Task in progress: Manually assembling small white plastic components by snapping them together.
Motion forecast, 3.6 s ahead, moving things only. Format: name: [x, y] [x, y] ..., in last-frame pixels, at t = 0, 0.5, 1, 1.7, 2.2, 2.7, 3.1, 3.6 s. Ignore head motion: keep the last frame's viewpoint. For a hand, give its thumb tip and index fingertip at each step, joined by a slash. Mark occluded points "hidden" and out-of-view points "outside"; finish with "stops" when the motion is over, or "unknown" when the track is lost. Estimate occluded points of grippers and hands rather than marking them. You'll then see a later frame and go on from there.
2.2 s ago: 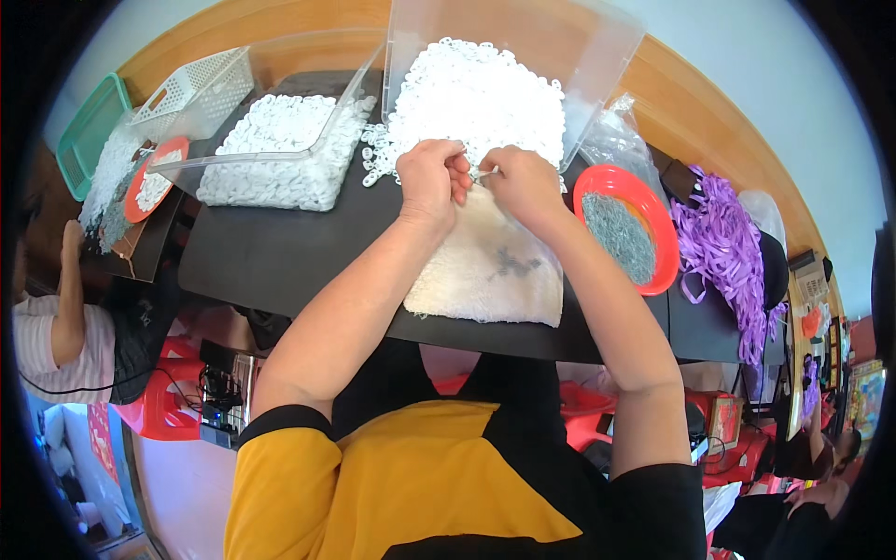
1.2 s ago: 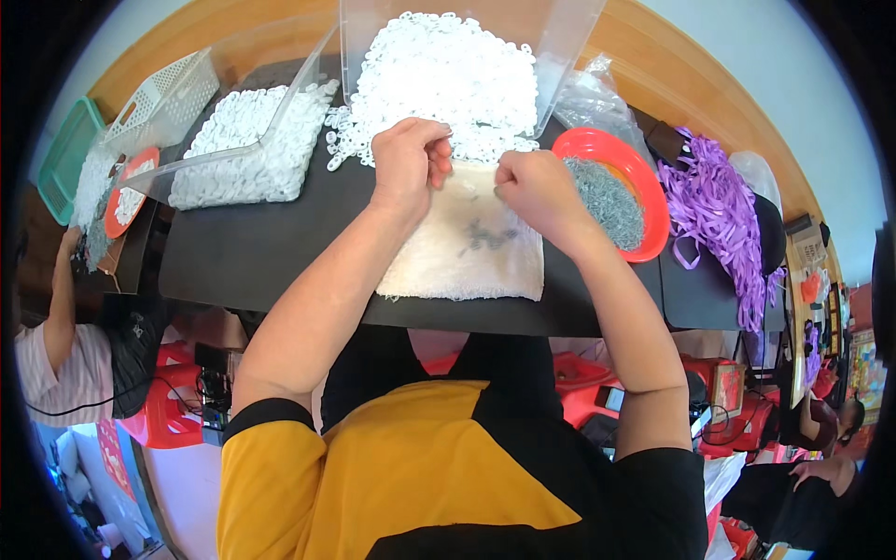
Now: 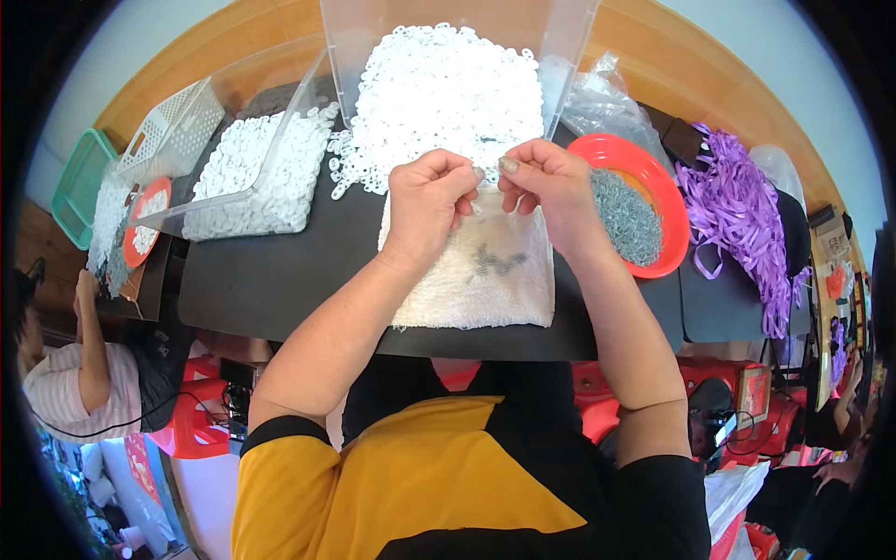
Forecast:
small white plastic clip: hidden [495, 172] [496, 175] [494, 181] [501, 192] [502, 205] [498, 205] [502, 172]
left hand: [477, 172]/[476, 177] [477, 172]/[477, 179] [497, 184]/[495, 171] [504, 198]/[496, 168] [513, 209]/[504, 181] [516, 219]/[504, 199] [518, 217]/[502, 202] [502, 185]/[489, 169]
right hand: [506, 163]/[504, 170] [508, 166]/[506, 170] [511, 171]/[510, 180] [510, 176]/[508, 191] [513, 183]/[514, 203] [513, 193]/[515, 212] [513, 195]/[512, 213] [515, 168]/[512, 182]

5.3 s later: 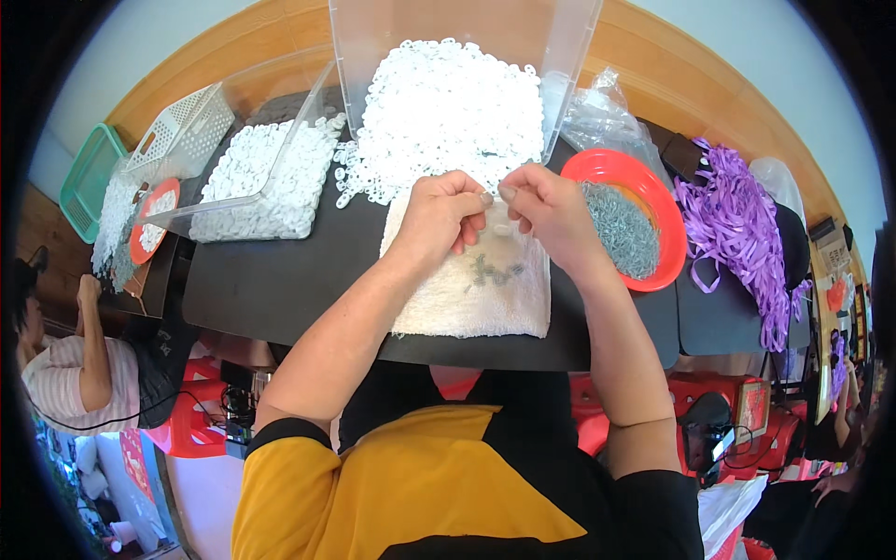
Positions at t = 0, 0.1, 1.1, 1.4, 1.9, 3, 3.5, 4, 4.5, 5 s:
small white plastic clip: hidden hidden hidden hidden hidden [484, 194] [489, 195] [484, 210] stops
left hand: [486, 196]/[483, 207] [488, 198]/[485, 209] [462, 185]/[464, 194] [453, 176]/[454, 185] [465, 184]/[464, 194] [481, 198]/[482, 208] [488, 202]/[488, 195] [496, 228]/[491, 195] [488, 227]/[488, 199] [485, 220]/[487, 195]
right hand: [513, 201]/[509, 200] [512, 198]/[508, 199] [507, 144]/[518, 139] [537, 195]/[537, 191] [523, 216]/[526, 209] [496, 191]/[491, 193] [503, 185]/[503, 199] [498, 197]/[497, 217] [494, 204]/[496, 219] [500, 195]/[499, 213]

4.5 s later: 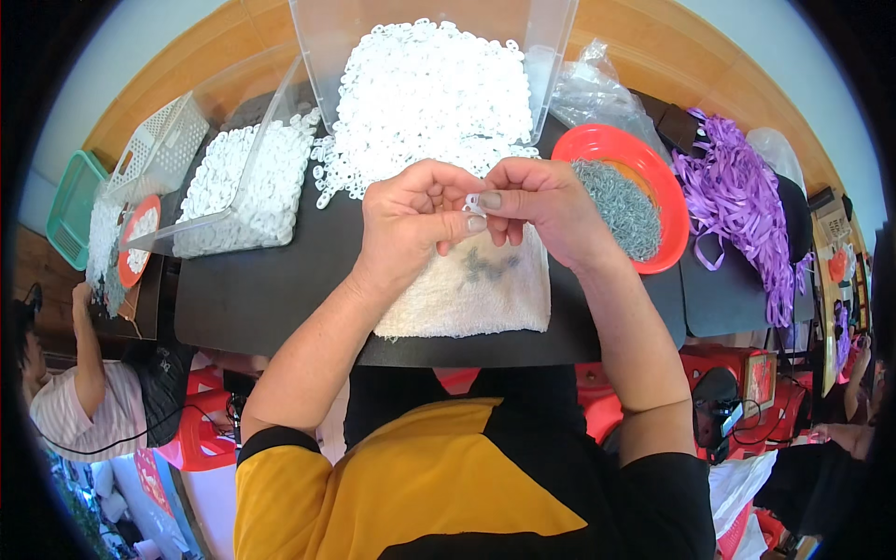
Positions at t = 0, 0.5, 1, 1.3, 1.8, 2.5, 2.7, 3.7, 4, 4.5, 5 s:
small white plastic clip: [473, 204] [474, 199] [478, 203] [473, 207] [466, 200] [222, 106] hidden hidden hidden hidden hidden
left hand: [479, 219]/[476, 189] [475, 212]/[475, 184] [492, 226]/[482, 188] [485, 223]/[480, 198] [480, 213]/[469, 192] [229, 116]/[220, 98] [301, 139]/[297, 117] [456, 182]/[465, 194] [457, 182]/[459, 185] [448, 199]/[450, 198] [393, 191]/[401, 188]
right hand: [483, 194]/[486, 209] [489, 184]/[489, 203] [488, 191]/[494, 212] [484, 193]/[490, 218] [478, 189]/[480, 213] [499, 197]/[502, 199] [497, 198]/[498, 196] [479, 193]/[472, 186] [490, 179]/[491, 172] [489, 180]/[491, 176] [507, 164]/[504, 162]

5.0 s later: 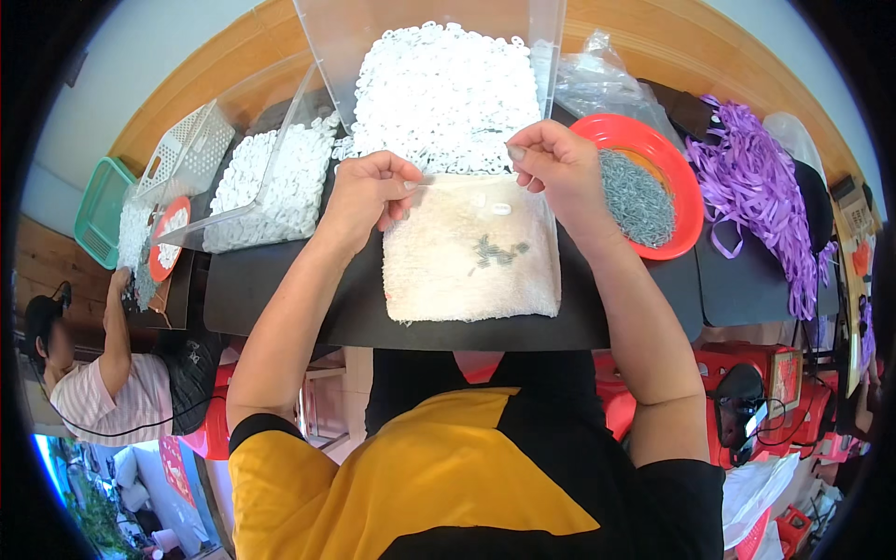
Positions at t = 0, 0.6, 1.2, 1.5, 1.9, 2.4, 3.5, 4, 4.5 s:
left hand: [408, 184]/[415, 181] [465, 255]/[460, 245] [459, 218]/[457, 221] [456, 192]/[458, 202] [472, 185]/[468, 192] [472, 191]/[459, 191] [434, 182]/[436, 186] [421, 170]/[421, 164] [473, 174]/[471, 176]
right hand: [513, 153]/[510, 152] [494, 179]/[497, 178] [483, 201]/[477, 193] [479, 200]/[470, 189] [489, 178]/[489, 175] [499, 184]/[499, 182] [491, 175]/[493, 176] [497, 176]/[499, 176] [493, 164]/[491, 167]

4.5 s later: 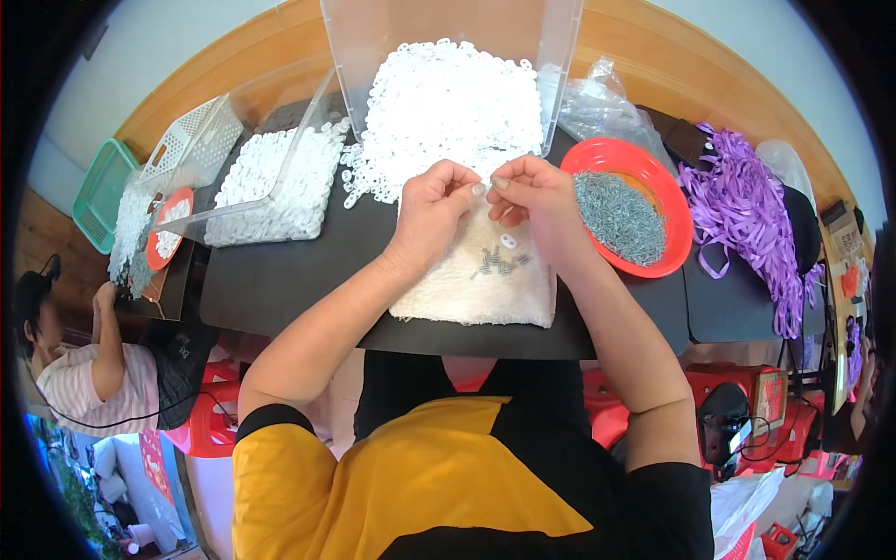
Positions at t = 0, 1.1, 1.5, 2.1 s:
right hand: [499, 180]/[497, 182] [497, 188]/[492, 188] [488, 193]/[487, 196] [491, 198]/[491, 195]

